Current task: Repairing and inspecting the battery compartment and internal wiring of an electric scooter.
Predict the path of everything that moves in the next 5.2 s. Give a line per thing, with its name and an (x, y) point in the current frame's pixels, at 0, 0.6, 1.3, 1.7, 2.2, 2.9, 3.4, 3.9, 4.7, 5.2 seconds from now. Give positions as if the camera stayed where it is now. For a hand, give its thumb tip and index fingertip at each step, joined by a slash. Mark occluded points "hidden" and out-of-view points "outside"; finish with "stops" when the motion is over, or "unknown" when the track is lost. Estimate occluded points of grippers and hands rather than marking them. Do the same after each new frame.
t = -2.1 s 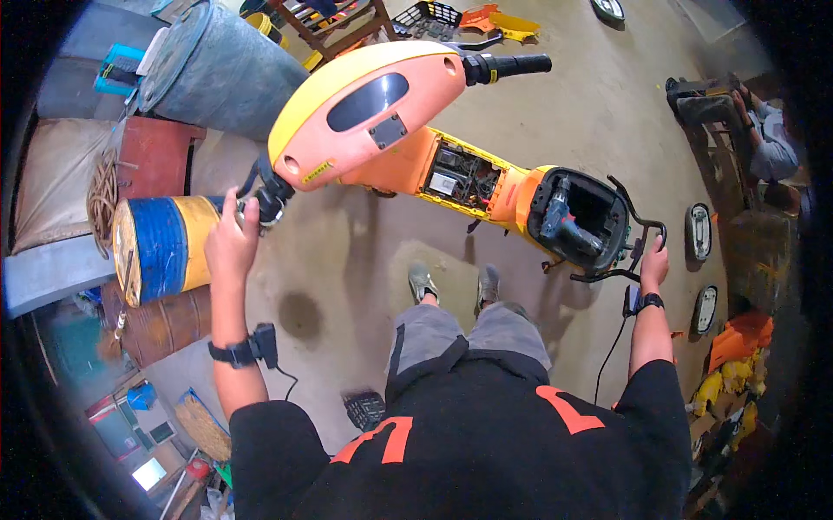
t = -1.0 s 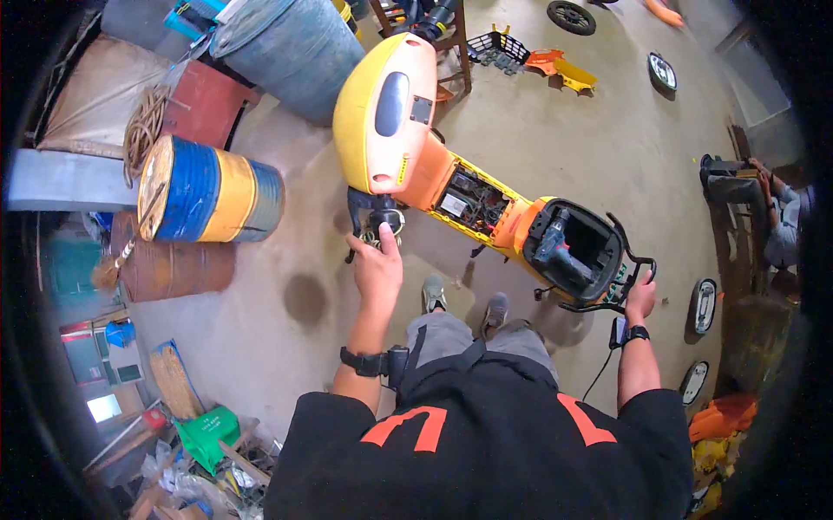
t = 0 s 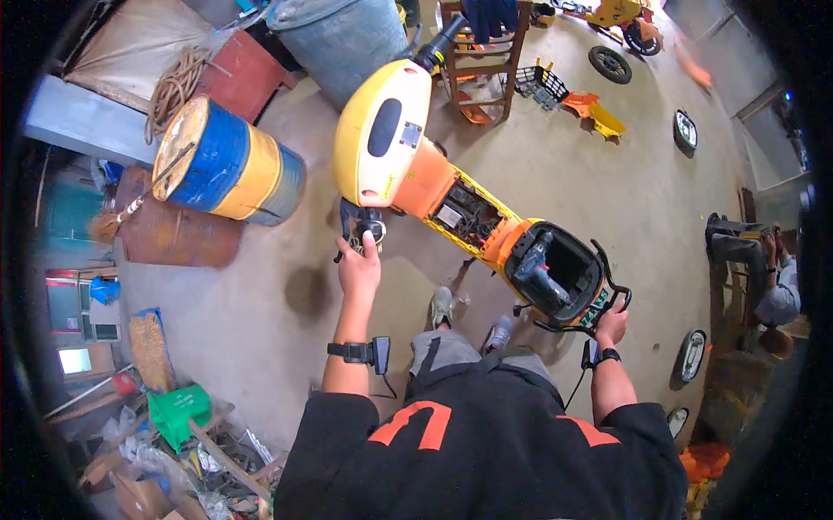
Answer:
left hand: (365, 235)/(338, 242) (335, 228)/(312, 224) (322, 249)/(295, 221) (289, 221)/(270, 190) (298, 241)/(269, 217) (368, 398)/(366, 402) (349, 279)/(352, 279) (444, 326)/(449, 327) (438, 366)/(433, 368) (417, 355)/(412, 356)
right hand: (622, 300)/(617, 313) (620, 298)/(615, 311) (620, 302)/(614, 315) (619, 302)/(614, 316) (620, 299)/(613, 312) (623, 300)/(619, 312) (551, 359)/(549, 349) (478, 380)/(499, 365) (433, 427)/(436, 420) (409, 414)/(412, 410)

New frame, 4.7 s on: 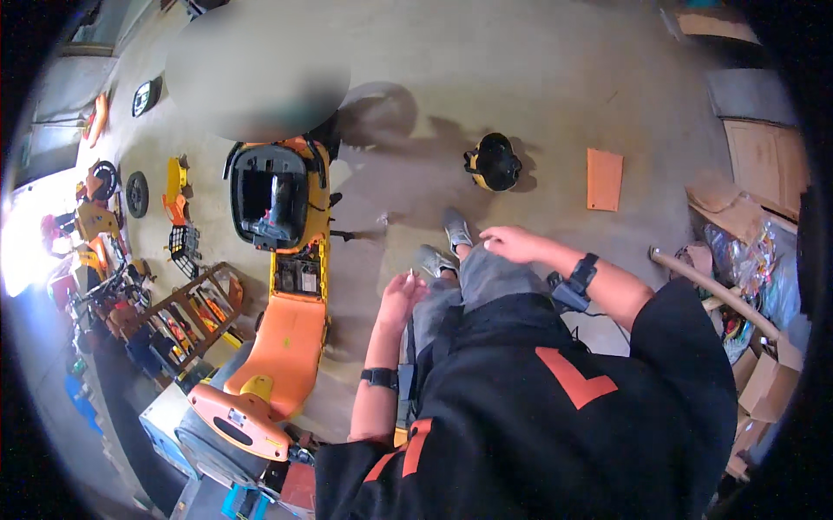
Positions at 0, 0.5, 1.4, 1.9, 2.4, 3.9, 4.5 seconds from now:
yellow and black helmet: (493, 161) (493, 161) (493, 161) (493, 161) (499, 163) (520, 219) (519, 217)
left hand: (410, 274)/(417, 276) (426, 281)/(430, 283) (411, 208)/(407, 210) (425, 216)/(420, 218) (421, 293)/(422, 296) (410, 309)/(411, 313) (389, 316)/(391, 309)
right hand: (486, 244)/(481, 236) (492, 263)/(490, 256) (609, 298)/(606, 299) (579, 269)/(578, 267) (507, 186)/(501, 189) (536, 240)/(538, 240) (582, 275)/(586, 273)

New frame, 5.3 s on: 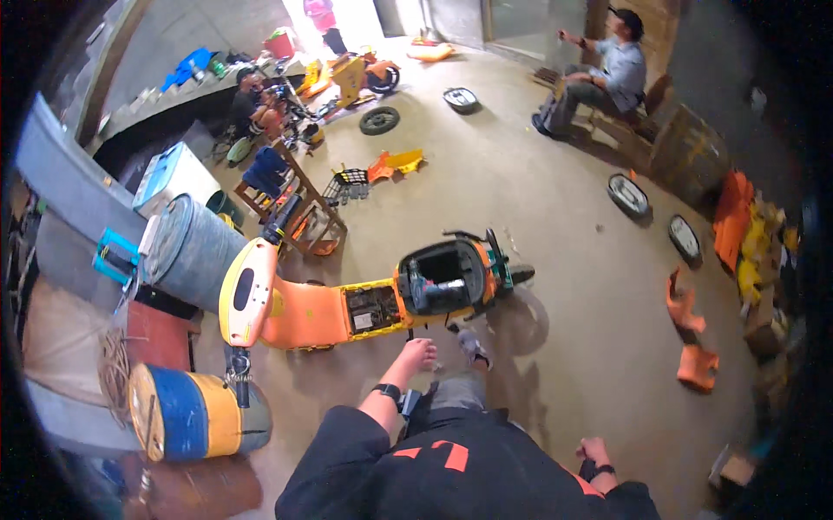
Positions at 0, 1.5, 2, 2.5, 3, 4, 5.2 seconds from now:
blue cordless drill: (429, 291) (430, 289) (470, 219) (550, 180) (565, 271) (590, 361) (560, 366)
left hand: (432, 337)/(435, 342) (447, 295)/(444, 306) (483, 247)/(486, 242) (556, 247)/(564, 244) (430, 322)/(453, 279) (464, 402)/(484, 369) (448, 376)/(472, 385)
right hand: (583, 442)/(582, 448) (637, 291)/(635, 293) (526, 228)/(517, 239) (549, 223)/(506, 236) (574, 308)/(551, 300) (591, 372)/(557, 360) (571, 367)/(520, 349)

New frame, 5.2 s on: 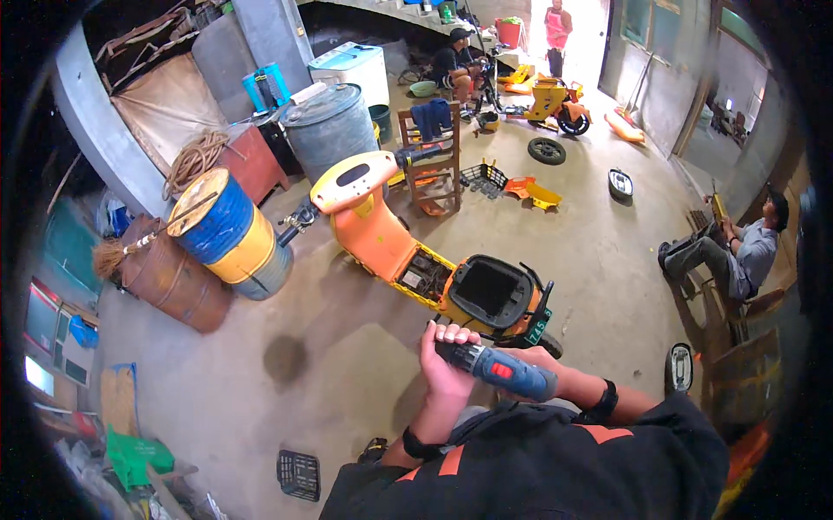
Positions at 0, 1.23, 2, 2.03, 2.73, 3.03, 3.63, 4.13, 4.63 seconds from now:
left hand: (429, 322)/(438, 340) (435, 331)/(439, 345) (451, 323)/(453, 337) (451, 323)/(453, 338) (450, 328)/(452, 342) (450, 329)/(452, 342) (447, 326)/(449, 338) (444, 325)/(446, 336) (458, 328)/(460, 338)

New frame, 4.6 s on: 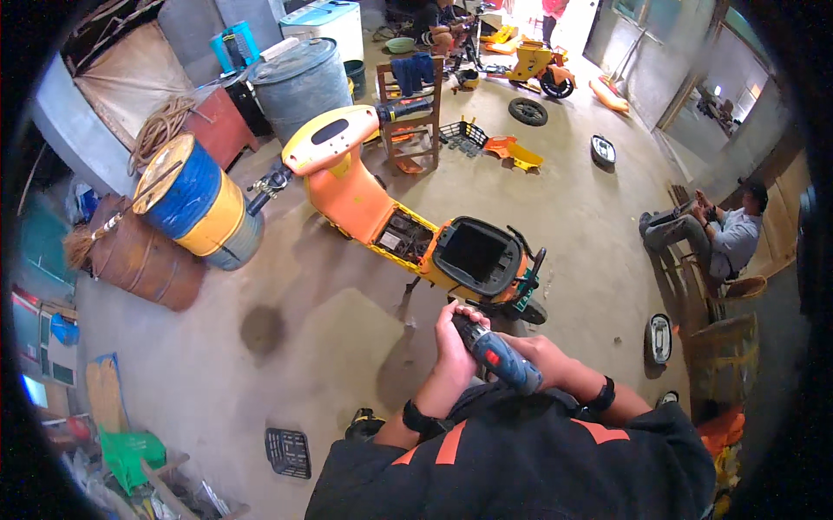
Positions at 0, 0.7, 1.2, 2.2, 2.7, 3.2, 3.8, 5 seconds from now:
blue cordless drill: (496, 355) (519, 365) (554, 357) (473, 367) (430, 356) (419, 283) (436, 250) (339, 174)
left hand: (453, 301)/(457, 312) (489, 319)/(492, 326) (432, 406)/(428, 404) (359, 422)/(362, 419) (347, 319)/(388, 315) (352, 280)/(359, 287) (370, 229)/(372, 240) (287, 128)/(312, 135)
right hand: (507, 379)/(492, 335) (530, 390)/(520, 347) (572, 375)/(564, 355) (495, 385)/(475, 362) (446, 383)/(417, 340) (447, 309)/(408, 271) (444, 276)/(425, 243) (357, 205)/(351, 177)

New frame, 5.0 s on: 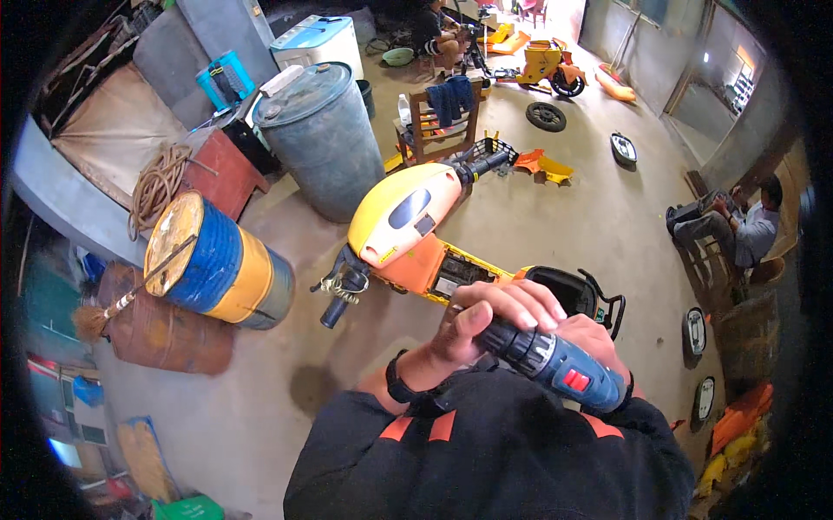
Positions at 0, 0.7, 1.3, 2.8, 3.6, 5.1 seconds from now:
blue cordless drill: (560, 367) (564, 347) (568, 338) (566, 335) (561, 332) (542, 333)
left hand: (477, 310)/(525, 325) (481, 272)/(487, 321) (499, 258)/(504, 299) (509, 272)/(521, 293) (507, 272)/(518, 291) (495, 267)/(500, 284)
right hand: (550, 371)/(541, 341) (542, 357)/(526, 319) (547, 340)/(538, 309) (558, 338)/(548, 311) (556, 338)/(543, 309) (555, 343)/(541, 301)

